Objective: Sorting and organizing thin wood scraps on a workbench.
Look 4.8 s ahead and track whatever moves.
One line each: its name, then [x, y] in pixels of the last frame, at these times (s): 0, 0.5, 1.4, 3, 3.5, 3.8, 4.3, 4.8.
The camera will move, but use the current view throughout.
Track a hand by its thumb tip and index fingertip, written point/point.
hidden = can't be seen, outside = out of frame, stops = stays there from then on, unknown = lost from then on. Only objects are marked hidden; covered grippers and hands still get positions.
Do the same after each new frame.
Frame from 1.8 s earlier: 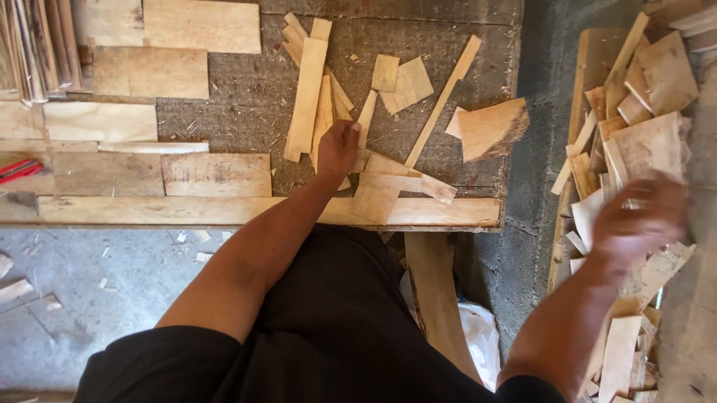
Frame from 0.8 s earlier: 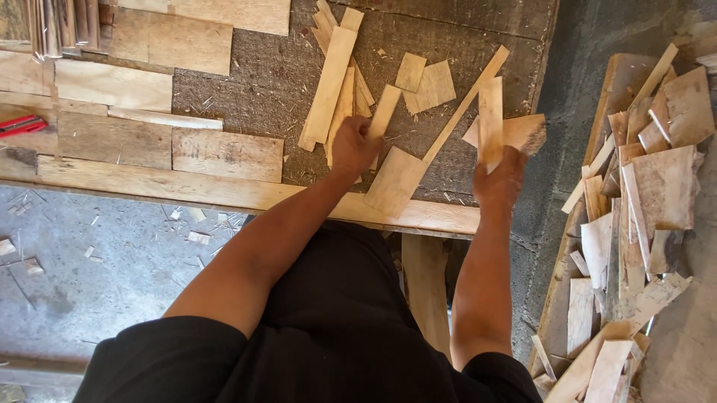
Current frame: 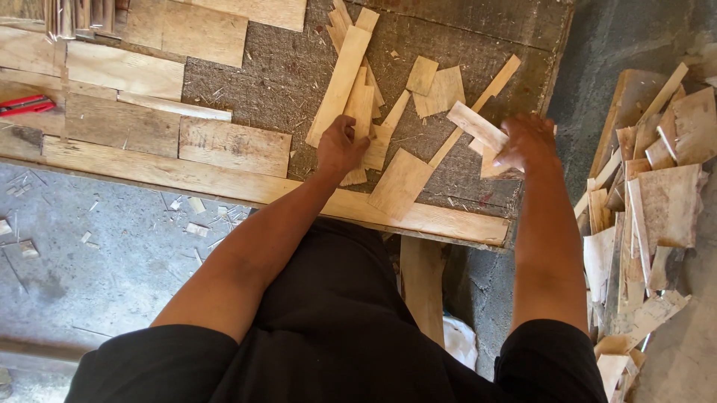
short wood slat: [478, 127] [497, 99] [410, 163] [437, 133] [593, 157] [685, 194] [686, 212] [686, 212]
rough-edged wide wood scrap: [506, 153] [496, 162] [416, 199] [439, 163] [574, 194] [687, 223] hidden hidden
flat rectangular wood scrap: [401, 184] [401, 184] [447, 157] [476, 115] [693, 144] outside hidden hidden
small pale wood slat: [363, 112] [389, 123] hidden hidden hidden hidden hidden hidden
left hand: [369, 139]/[353, 124] [378, 162]/[367, 150] [403, 186]/[394, 165] [339, 147]/[325, 123] [339, 147]/[326, 127] [339, 147]/[326, 127] [351, 139]/[318, 104] [349, 143]/[315, 115]
right hand: [498, 171]/[503, 133] [487, 154]/[501, 137] [420, 171]/[425, 169] [436, 134]/[457, 132] [552, 147]/[585, 139] [695, 198]/outside [562, 98]/[566, 89] [524, 16]/[550, 1]

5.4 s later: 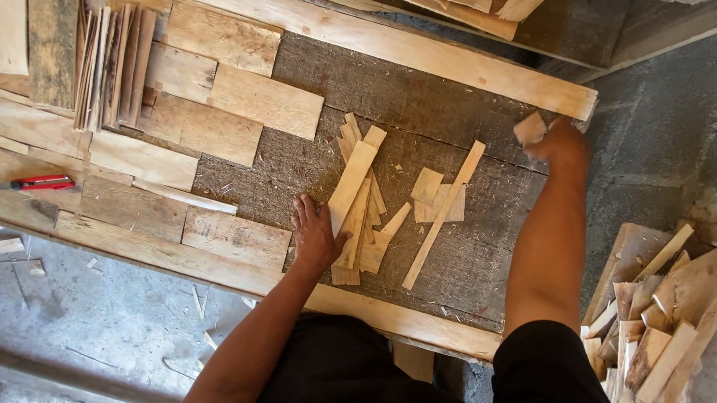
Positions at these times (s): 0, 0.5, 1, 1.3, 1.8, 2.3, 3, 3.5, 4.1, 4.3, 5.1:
long notched wood strip: [444, 215] [444, 215] [444, 215] [444, 215] [444, 215] [444, 215] [444, 215] [437, 228] [416, 207] [419, 202] [323, 194]
wide pale wood slat: [351, 186] [351, 186] [351, 186] [351, 186] [351, 186] [348, 192] [327, 185] [339, 195] [399, 237] [406, 238] [343, 229]
small square wood chip: [530, 129] hidden hidden hidden hidden [463, 269] [410, 278] [406, 282] [381, 276] [389, 276] hidden
left hand: [350, 233]/[319, 202] [351, 233]/[321, 201] [350, 234]/[320, 203] [348, 234]/[319, 204] [344, 230]/[322, 205] [330, 224]/[323, 222] [318, 220]/[320, 211] [326, 218]/[328, 217] [335, 235]/[329, 217] [337, 237]/[330, 217] [327, 238]/[337, 231]
right hand: [528, 140]/[561, 118] [495, 104]/[520, 71] [500, 104]/[522, 74] [511, 130]/[540, 115] [474, 204]/[488, 185] [468, 258]/[484, 252] [416, 261]/[442, 260] [412, 260]/[427, 255] [389, 252]/[398, 246] [396, 252]/[409, 246] [340, 240]/[363, 230]

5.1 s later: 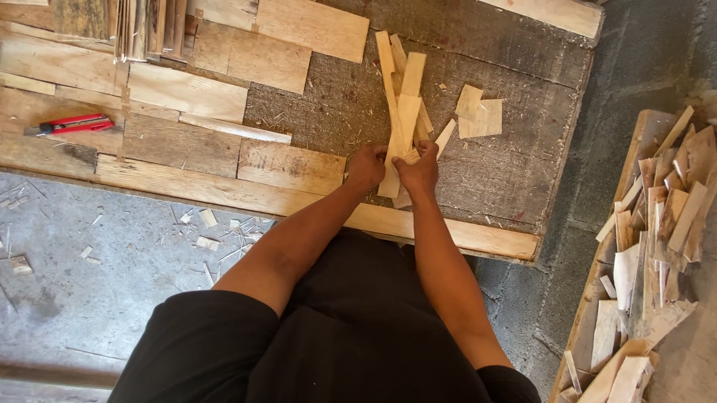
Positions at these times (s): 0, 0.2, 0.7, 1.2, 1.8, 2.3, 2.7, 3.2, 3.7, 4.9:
long notched wood strip: [392, 103] [392, 101] [461, 89] [440, 105] [447, 130] [399, 62] [352, 67] [274, 73] [215, 96] [168, 125]
wide pale wood slat: [401, 146] [405, 147] [451, 139] [433, 149] [453, 189] [413, 133] [378, 127] [326, 130] [284, 143] [242, 157]
small square wood chip: hidden hidden hidden hidden hidden hidden [393, 152] [348, 151] [313, 160] [274, 170]
short tapered wood strip: [444, 138] [444, 138] [444, 138] [444, 138] [444, 138] [444, 138] [428, 152] [463, 98] [468, 98] [478, 111]
pair of square veneer scraps: [478, 112] [478, 112] [478, 112] [478, 112] [478, 112] [478, 112] [478, 112] [457, 103] [457, 105] [460, 112]
brownish pointed wood strips: [408, 85] [408, 85] [408, 85] [408, 85] [393, 83] [394, 116] [358, 108] [297, 114] [249, 128] [211, 149]
left hand: [383, 159]/[391, 152] [381, 157]/[388, 151] [392, 158]/[388, 158] [405, 152]/[397, 156] [413, 96]/[414, 100] [414, 137]/[407, 133] [383, 140]/[373, 130] [334, 141]/[322, 130] [295, 153]/[284, 142] [257, 168]/[244, 157]
right hand: [397, 158]/[418, 145] [406, 156]/[418, 148] [453, 150]/[460, 147] [433, 159]/[449, 158] [456, 202]/[458, 192] [419, 148]/[429, 133] [425, 145]/[449, 135] [459, 99]/[471, 86] [452, 101]/[468, 76] [467, 112]/[474, 105]

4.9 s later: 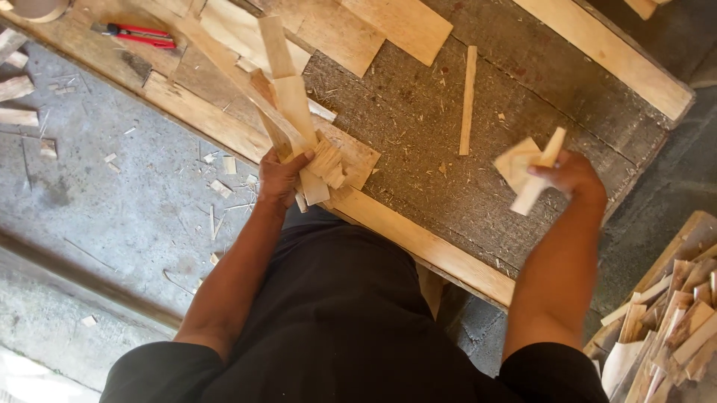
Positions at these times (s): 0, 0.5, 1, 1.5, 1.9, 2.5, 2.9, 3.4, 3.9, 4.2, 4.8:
long notched wood strip: [247, 87] [255, 62] [276, 61] [405, 83] [470, 109] [541, 185] [578, 219] [681, 363] [660, 395] hidden hidden
wide pale wood slat: [300, 139] [305, 127] [311, 125] [395, 157] [435, 178] [490, 222] [521, 261] outside outside outside hidden
small square wood chip: [325, 160] [326, 155] [327, 154] [395, 183] hidden hidden hidden hidden hidden hidden hidden
short tapered wood strip: [539, 170] [459, 123] [454, 120] [453, 126] [580, 188] hidden hidden hidden hidden hidden hidden
pair of square veneer scraps: [520, 165] [452, 129] [449, 135] [421, 156] hidden hidden hidden hidden hidden hidden hidden
thin narrow wood stick: [468, 100] [468, 100] [468, 100] [468, 100] [468, 100] [468, 100] [468, 100] [468, 100] [468, 100] [447, 86] [407, 49]
brownish pointed wood strips: [274, 121] [278, 99] [288, 93] [391, 122] [437, 145] [506, 187] [527, 230] [628, 383] hidden hidden hidden
left hand: [311, 154]/[302, 138] [311, 144]/[305, 128] [315, 141]/[311, 126] [393, 165]/[389, 144] [431, 185]/[431, 163] [477, 196]/[479, 196] [489, 218]/[497, 206] [420, 143]/[419, 146] [430, 127]/[428, 118] [437, 131]/[428, 112] [400, 102]/[401, 101]
right hand: [527, 168]/[537, 163] [452, 133]/[475, 126] [452, 142]/[469, 138] [425, 166]/[425, 164] [428, 188]/[446, 176] [478, 231]/[504, 215] [514, 273]/[548, 253] outside outside outside [491, 256]/[497, 248]

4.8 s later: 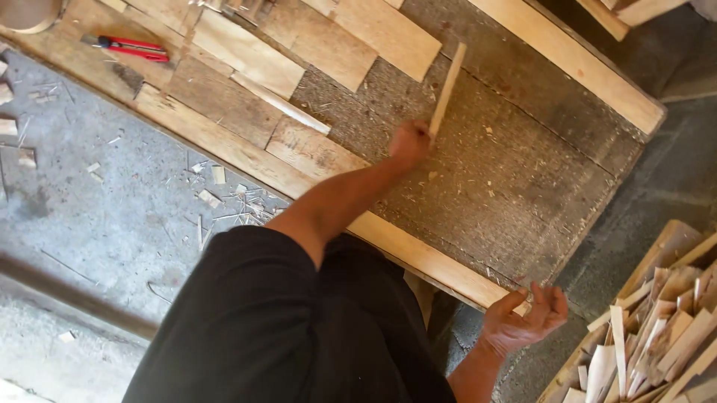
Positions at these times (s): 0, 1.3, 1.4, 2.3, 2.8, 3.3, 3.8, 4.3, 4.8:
left hand: [425, 133]/[425, 132] [249, 3]/[249, 7] [250, 5]/[248, 6] [317, 97]/[323, 82] [411, 179]/[415, 166] [438, 188]/[452, 167] [452, 175]/[461, 158] [442, 166]/[464, 151] [436, 169]/[463, 150]
right hand: [528, 294]/[533, 286] [432, 222]/[437, 213] [431, 222]/[436, 213] [427, 248]/[429, 235] [426, 249]/[432, 240] [455, 242]/[460, 235] [623, 131]/[631, 126] outside outside

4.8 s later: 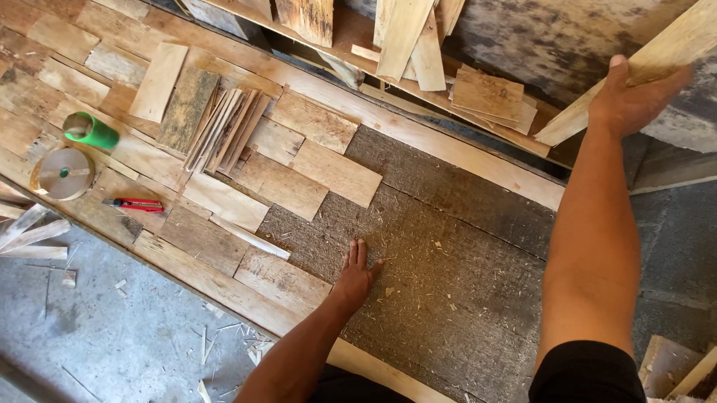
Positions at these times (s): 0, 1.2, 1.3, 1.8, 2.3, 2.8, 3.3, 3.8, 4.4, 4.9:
long pale veneer plank: [639, 69] [630, 86] [632, 90] [678, 185] [591, 334] [455, 369] [422, 373] [446, 353] [255, 224] [268, 291]
left hand: [355, 277]/[383, 257] [361, 276]/[383, 262] [361, 276]/[382, 262] [369, 272]/[382, 264] [376, 284]/[388, 267] [451, 289]/[460, 262] [422, 286]/[431, 272] [429, 326]/[434, 318] [233, 285]/[244, 274] [252, 295]/[243, 293]
right hand: [623, 71]/[692, 68] [643, 77]/[634, 94] [648, 79]/[638, 98] [659, 222]/[642, 220] outside/[485, 386] outside outside outside outside outside

